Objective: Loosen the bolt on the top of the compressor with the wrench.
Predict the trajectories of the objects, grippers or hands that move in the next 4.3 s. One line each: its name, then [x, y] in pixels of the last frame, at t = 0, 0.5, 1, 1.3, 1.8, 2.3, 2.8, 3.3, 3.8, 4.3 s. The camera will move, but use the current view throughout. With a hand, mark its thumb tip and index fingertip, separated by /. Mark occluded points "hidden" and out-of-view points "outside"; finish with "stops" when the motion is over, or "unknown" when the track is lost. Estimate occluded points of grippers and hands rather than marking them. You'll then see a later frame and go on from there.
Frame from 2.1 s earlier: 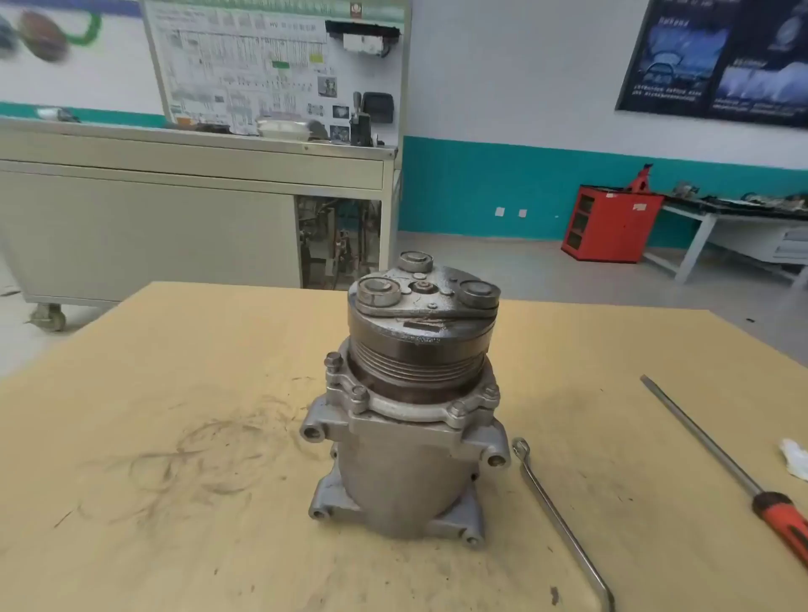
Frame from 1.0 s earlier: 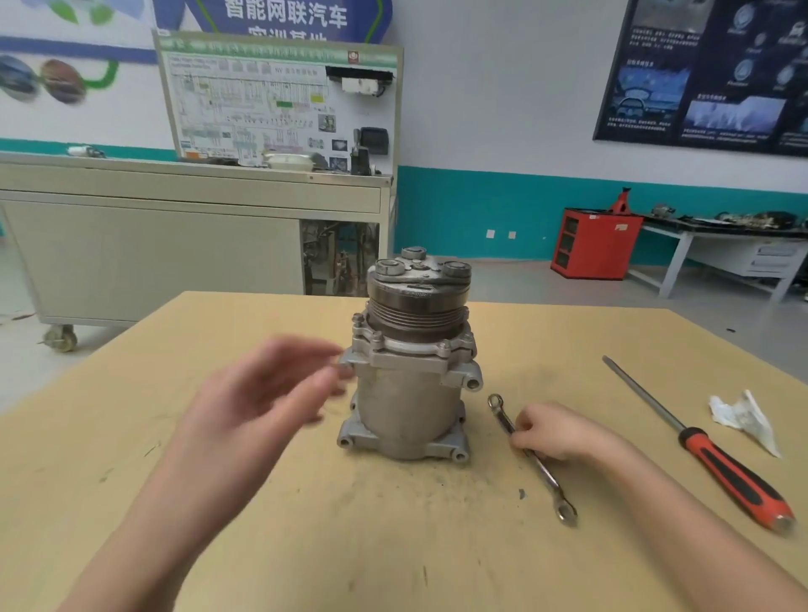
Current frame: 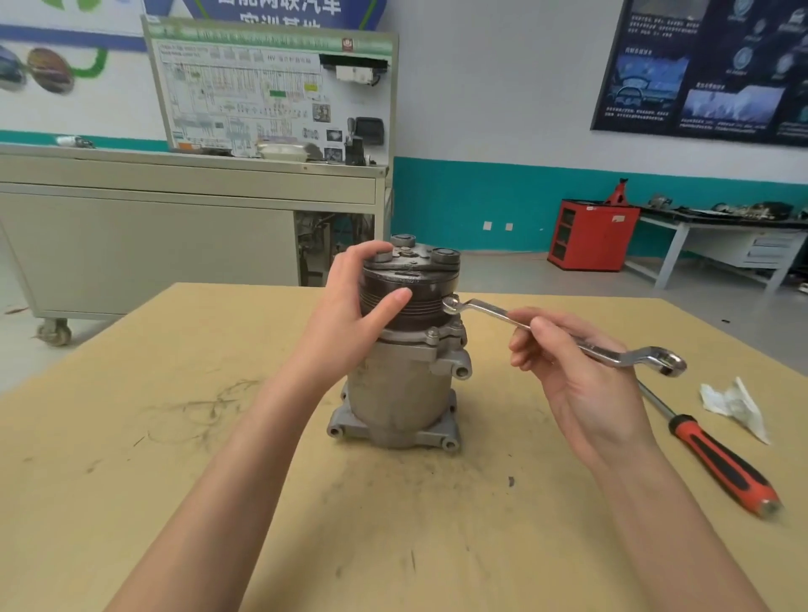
silver offset ring wrench: [550, 333] [528, 347] [511, 309] [486, 289] [515, 347] [519, 357] [490, 290] [528, 345] [506, 300] [543, 296]
left hand: [408, 288]/[397, 245] [405, 288]/[393, 243] [382, 316]/[362, 289] stops
right hand: [532, 324]/[506, 312] [500, 333]/[476, 332] [499, 308]/[501, 305] [479, 277]/[471, 282] [482, 325]/[481, 327] [498, 335]/[485, 345] [490, 270]/[476, 284] [520, 325]/[492, 333] [510, 281]/[500, 295] [545, 269]/[507, 285]

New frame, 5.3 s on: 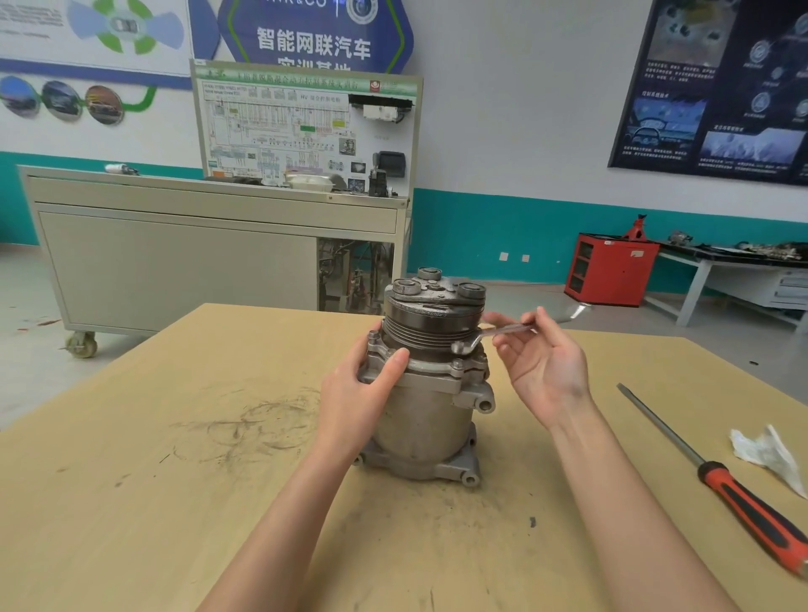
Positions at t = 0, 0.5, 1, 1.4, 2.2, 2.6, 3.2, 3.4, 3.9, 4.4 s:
silver offset ring wrench: [525, 327] [552, 393] [520, 324] [543, 388] [561, 337] [551, 397] [542, 323] [562, 359] [514, 323] [546, 387]
right hand: [535, 307]/[525, 321] [538, 365]/[509, 374] [521, 303]/[507, 316] [521, 361]/[500, 360] [564, 312]/[529, 332] [530, 369]/[513, 370] [543, 300]/[523, 320] [540, 330]/[526, 346] [515, 303]/[507, 314] [527, 358]/[510, 363]

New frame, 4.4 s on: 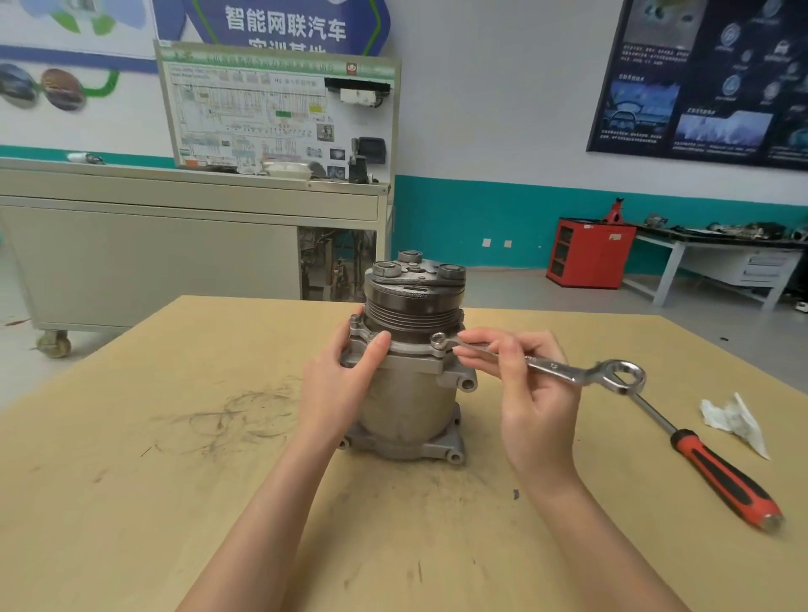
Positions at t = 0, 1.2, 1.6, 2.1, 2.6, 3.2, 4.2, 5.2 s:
silver offset ring wrench: [525, 361] [530, 367] [494, 303] [536, 350] [495, 302] [529, 331] [491, 309] [504, 371]
right hand: [506, 334]/[489, 339] [519, 339]/[494, 347] [490, 290]/[487, 291] [525, 321]/[501, 337] [496, 284]/[490, 298] [530, 311]/[509, 324] [492, 293]/[487, 303] [484, 345]/[467, 338]

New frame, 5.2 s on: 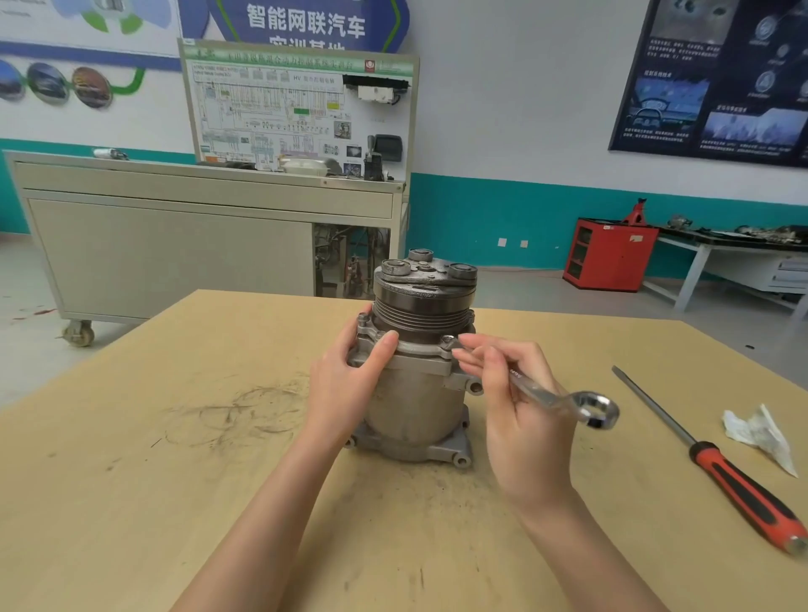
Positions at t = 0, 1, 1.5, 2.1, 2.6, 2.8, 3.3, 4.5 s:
silver offset ring wrench: [513, 376] [538, 349] [502, 310] [544, 346] [535, 377] [542, 368] [547, 304] [539, 335]
left hand: [394, 331]/[373, 303] [391, 330]/[369, 301] [392, 330]/[370, 304] [394, 330]/[367, 302] [394, 331]/[375, 299] [393, 331]/[376, 301] [401, 342]/[372, 292] [402, 362]/[373, 308]
right hand: [493, 348]/[475, 340] [511, 318]/[503, 332] [500, 295]/[497, 303] [519, 318]/[495, 323] [513, 347]/[494, 339] [526, 335]/[500, 340] [560, 275]/[520, 296] [535, 315]/[516, 322]

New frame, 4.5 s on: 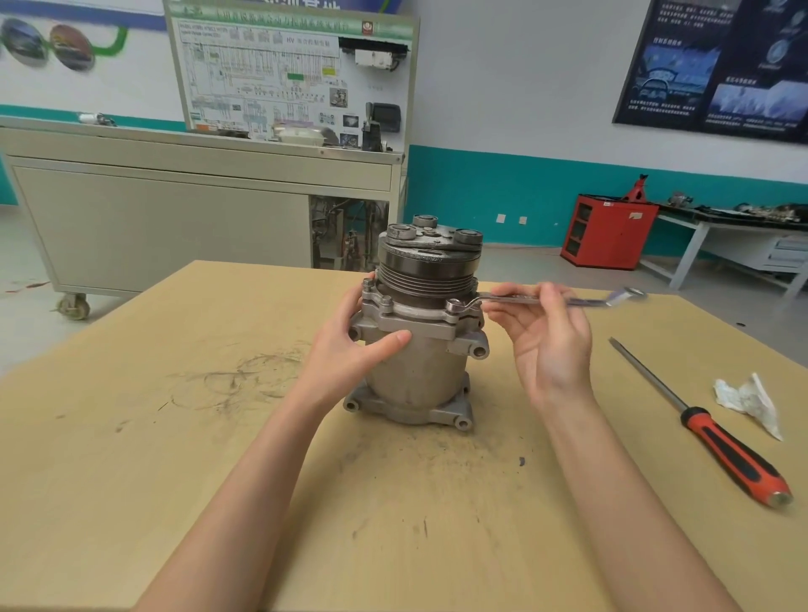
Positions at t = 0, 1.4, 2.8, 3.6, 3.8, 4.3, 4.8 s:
silver offset ring wrench: [543, 300] [557, 278] [555, 323] [541, 302] [514, 340] [510, 272] [534, 319]
right hand: [539, 281]/[521, 287] [539, 254]/[511, 273] [536, 297]/[517, 307] [512, 274]/[487, 278] [491, 312]/[474, 302] [514, 253]/[506, 267] [502, 291]/[484, 290]

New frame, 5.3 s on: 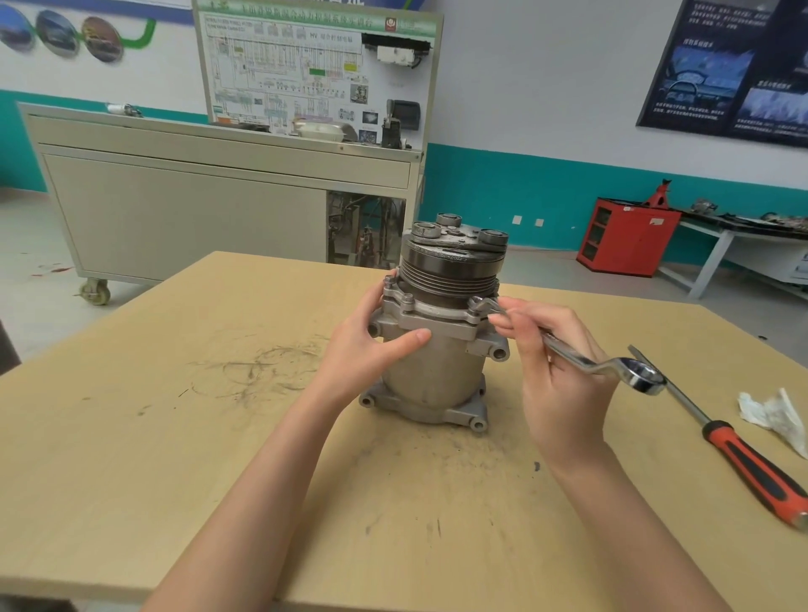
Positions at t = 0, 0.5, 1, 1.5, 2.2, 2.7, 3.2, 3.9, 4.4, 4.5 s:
silver offset ring wrench: [550, 341] [558, 328] [545, 319] [541, 284] [536, 340] [534, 282] [561, 321] [593, 272] [580, 305] [545, 283]
right hand: [526, 308]/[505, 305] [522, 304]/[505, 302] [512, 297]/[497, 300] [543, 268]/[533, 279] [515, 307]/[503, 307] [538, 265]/[527, 278] [532, 293]/[512, 290] [585, 246]/[554, 271] [569, 286]/[549, 297] [546, 267]/[540, 277]

